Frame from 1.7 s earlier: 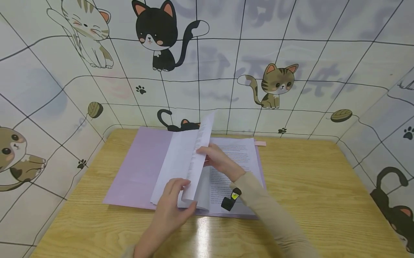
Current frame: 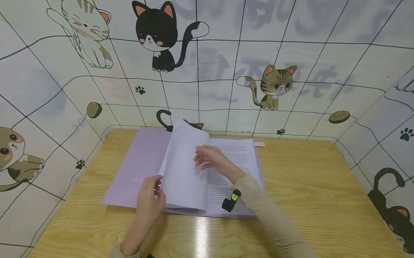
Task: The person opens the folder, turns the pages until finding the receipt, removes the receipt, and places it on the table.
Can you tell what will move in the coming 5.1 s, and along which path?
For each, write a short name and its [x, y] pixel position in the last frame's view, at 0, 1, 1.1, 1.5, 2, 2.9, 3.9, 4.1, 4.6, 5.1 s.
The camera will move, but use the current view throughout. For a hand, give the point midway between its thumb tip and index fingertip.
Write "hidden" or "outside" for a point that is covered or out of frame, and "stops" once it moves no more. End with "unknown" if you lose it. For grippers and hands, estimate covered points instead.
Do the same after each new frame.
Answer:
white page with small print: [230, 184] [230, 184] [230, 184] [230, 184] [230, 184] [234, 171] [234, 168] [234, 166] [234, 165] [232, 163]
left hand: [163, 186] [157, 195] [157, 195] [156, 197] [158, 196] stops
right hand: [198, 152] [228, 145] [231, 144] [242, 139] [252, 134] [256, 134] [253, 136] [251, 137] [247, 139] [244, 140]

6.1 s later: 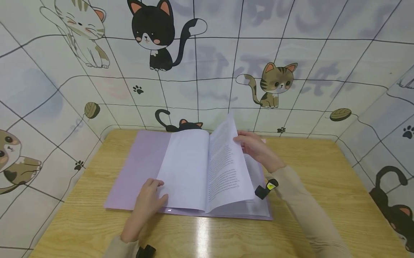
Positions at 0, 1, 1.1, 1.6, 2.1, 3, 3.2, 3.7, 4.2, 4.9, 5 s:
white page with small print: [228, 166] [224, 164] [223, 164] [220, 162] [217, 161] [198, 164] [194, 165] [187, 167] [184, 170] stops
left hand: [167, 191] [213, 188] [216, 188] [224, 189] [215, 187] [182, 184] [177, 185] [167, 187] [164, 188] [164, 198] [163, 197]
right hand: [235, 138] [226, 136] [225, 136] [221, 136] [219, 135] [225, 137] [228, 138] [235, 139] [244, 140] [253, 135] [255, 134]

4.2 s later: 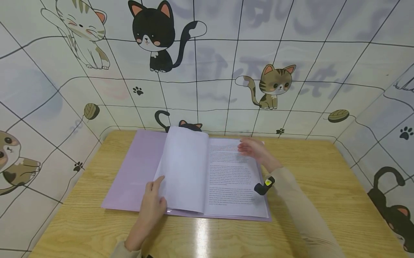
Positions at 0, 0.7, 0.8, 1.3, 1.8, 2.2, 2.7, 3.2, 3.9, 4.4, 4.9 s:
white page with small print: [234, 178] [234, 178] [234, 178] [234, 176] [234, 175] [234, 174] [234, 171] [231, 169] [229, 167] [224, 166] [221, 165]
left hand: [164, 189] [163, 198] [163, 198] [162, 197] [162, 196] [163, 196] [163, 196] [163, 197] [166, 192] [184, 181] [205, 186]
right hand: [243, 141] [253, 136] [254, 135] [256, 133] [255, 134] [254, 136] [250, 138] [244, 139] [238, 138] [230, 137] [222, 135]

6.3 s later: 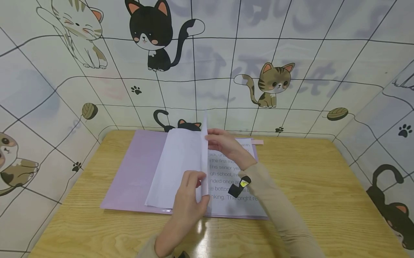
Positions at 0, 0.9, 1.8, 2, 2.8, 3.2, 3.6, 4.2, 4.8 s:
white page with small print: [205, 161] [191, 166] [182, 168] [182, 170] stops
left hand: [206, 186] [171, 179] [161, 188] [159, 190] [159, 193] [159, 195] [160, 196] stops
right hand: [207, 136] [214, 137] [227, 139] [230, 140] [246, 142] [254, 140] [257, 135] [256, 132] [254, 132]

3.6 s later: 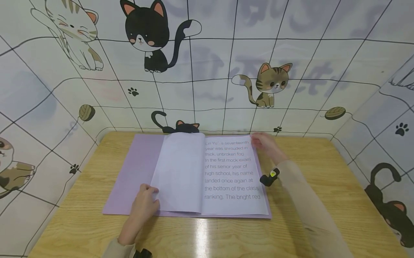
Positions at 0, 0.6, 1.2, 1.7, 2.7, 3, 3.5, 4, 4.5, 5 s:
white page with large print: [232, 176] [232, 176] [232, 176] [232, 175] [232, 173] [232, 173] [230, 171] [228, 170] [226, 169] [224, 168]
left hand: [158, 198] [159, 198] [161, 199] [161, 197] [161, 197] [161, 197] [161, 197] [162, 195] [181, 188] [211, 199]
right hand: [255, 135] [254, 132] [253, 132] [252, 133] [250, 142] [248, 144] [244, 144] [240, 143] [234, 139] [230, 135]

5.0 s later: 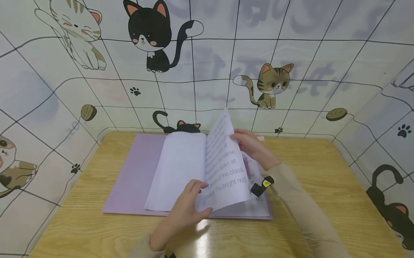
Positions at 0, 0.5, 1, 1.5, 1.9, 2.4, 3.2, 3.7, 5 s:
white page with large print: [224, 167] [223, 165] [220, 163] [215, 163] [207, 164] [195, 164] [184, 169] [181, 172] [180, 173]
left hand: [212, 198] [227, 199] [225, 194] [210, 190] [197, 189] [182, 190] [164, 191] [159, 192] [157, 201]
right hand: [231, 135] [226, 134] [224, 134] [225, 133] [228, 135] [234, 138] [242, 144] [247, 146] [246, 155]

